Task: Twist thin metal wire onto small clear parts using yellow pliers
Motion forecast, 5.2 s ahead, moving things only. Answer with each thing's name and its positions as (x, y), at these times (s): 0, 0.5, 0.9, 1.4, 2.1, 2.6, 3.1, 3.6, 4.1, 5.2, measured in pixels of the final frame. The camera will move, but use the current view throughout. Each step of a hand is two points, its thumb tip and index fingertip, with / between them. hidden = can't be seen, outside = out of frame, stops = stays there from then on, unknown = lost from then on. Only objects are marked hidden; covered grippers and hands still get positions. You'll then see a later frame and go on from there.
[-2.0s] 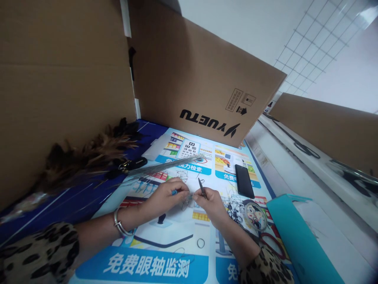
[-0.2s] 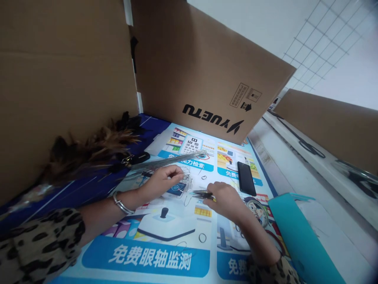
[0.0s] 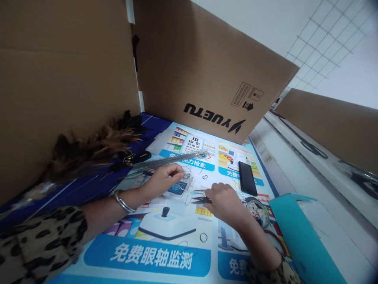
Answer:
yellow-handled pliers: (204, 200) (201, 196) (203, 193) (202, 194) (203, 187) (202, 192) (202, 189) (205, 186) (206, 184) (203, 187)
thin looped wire with small clear parts: (187, 186) (188, 184) (187, 184) (188, 185) (191, 190) (188, 194) (192, 199) (192, 191) (189, 189) (190, 193)
left hand: (184, 173)/(183, 178) (185, 174)/(183, 179) (185, 174)/(183, 179) (185, 176)/(183, 180) (189, 185)/(188, 190) (189, 185)/(188, 190) (190, 193)/(188, 197) (190, 187)/(187, 191) (189, 181)/(185, 187) (190, 185)/(187, 190)
right hand: (205, 203)/(209, 199) (206, 200)/(208, 201) (204, 196)/(209, 195) (205, 195)/(208, 197) (202, 190)/(206, 192) (199, 194)/(203, 197) (199, 193)/(201, 196) (201, 190)/(204, 196) (204, 187)/(205, 190) (200, 190)/(204, 195)

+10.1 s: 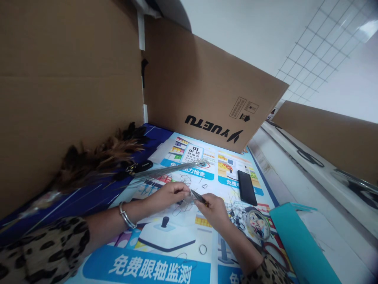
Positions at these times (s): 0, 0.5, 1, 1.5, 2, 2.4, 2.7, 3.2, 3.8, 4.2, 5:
thin looped wire with small clear parts: (187, 201) (186, 203) (183, 208) stops
left hand: (189, 194)/(188, 198) (189, 195)/(187, 200) (189, 199)/(185, 204) stops

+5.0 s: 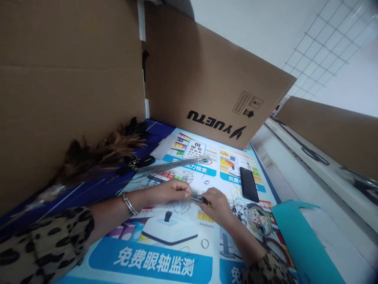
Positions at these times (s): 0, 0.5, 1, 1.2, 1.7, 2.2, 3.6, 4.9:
thin looped wire with small clear parts: (184, 204) (184, 204) (185, 204) (185, 204) (185, 203) (188, 200) stops

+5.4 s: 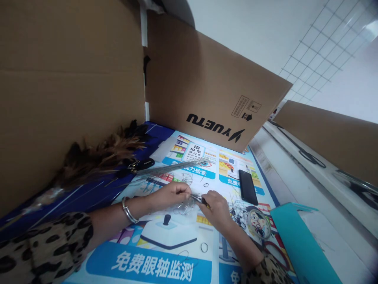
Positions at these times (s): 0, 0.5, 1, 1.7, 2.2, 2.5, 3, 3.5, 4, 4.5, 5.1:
right hand: (200, 203)/(202, 202) (198, 204)/(202, 206) (204, 199)/(208, 203) (202, 200)/(208, 204) (201, 201)/(207, 206) (202, 200)/(207, 204) (200, 203)/(207, 208) stops

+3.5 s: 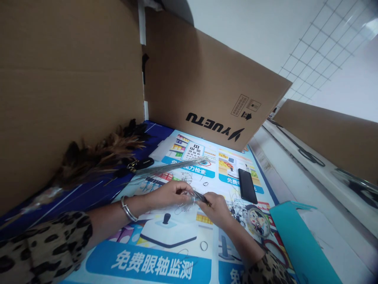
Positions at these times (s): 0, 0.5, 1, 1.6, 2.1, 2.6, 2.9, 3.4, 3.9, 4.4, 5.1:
left hand: (191, 198)/(192, 197) (189, 198)/(189, 199) (189, 196)/(187, 199) (187, 198)/(186, 202) (185, 196)/(186, 198) (187, 197)/(187, 200) (187, 198)/(187, 200) (188, 196)/(188, 198) (190, 196)/(192, 199) (189, 193)/(190, 197) (187, 192)/(188, 196)
right hand: (199, 201)/(205, 207) (199, 202)/(204, 207) (199, 201)/(205, 206) (198, 201)/(204, 206) (199, 201)/(205, 205) (199, 200)/(206, 205) (199, 201)/(205, 205) (198, 201)/(205, 206) (199, 200)/(205, 206) (200, 201)/(205, 204) (199, 201)/(202, 197)

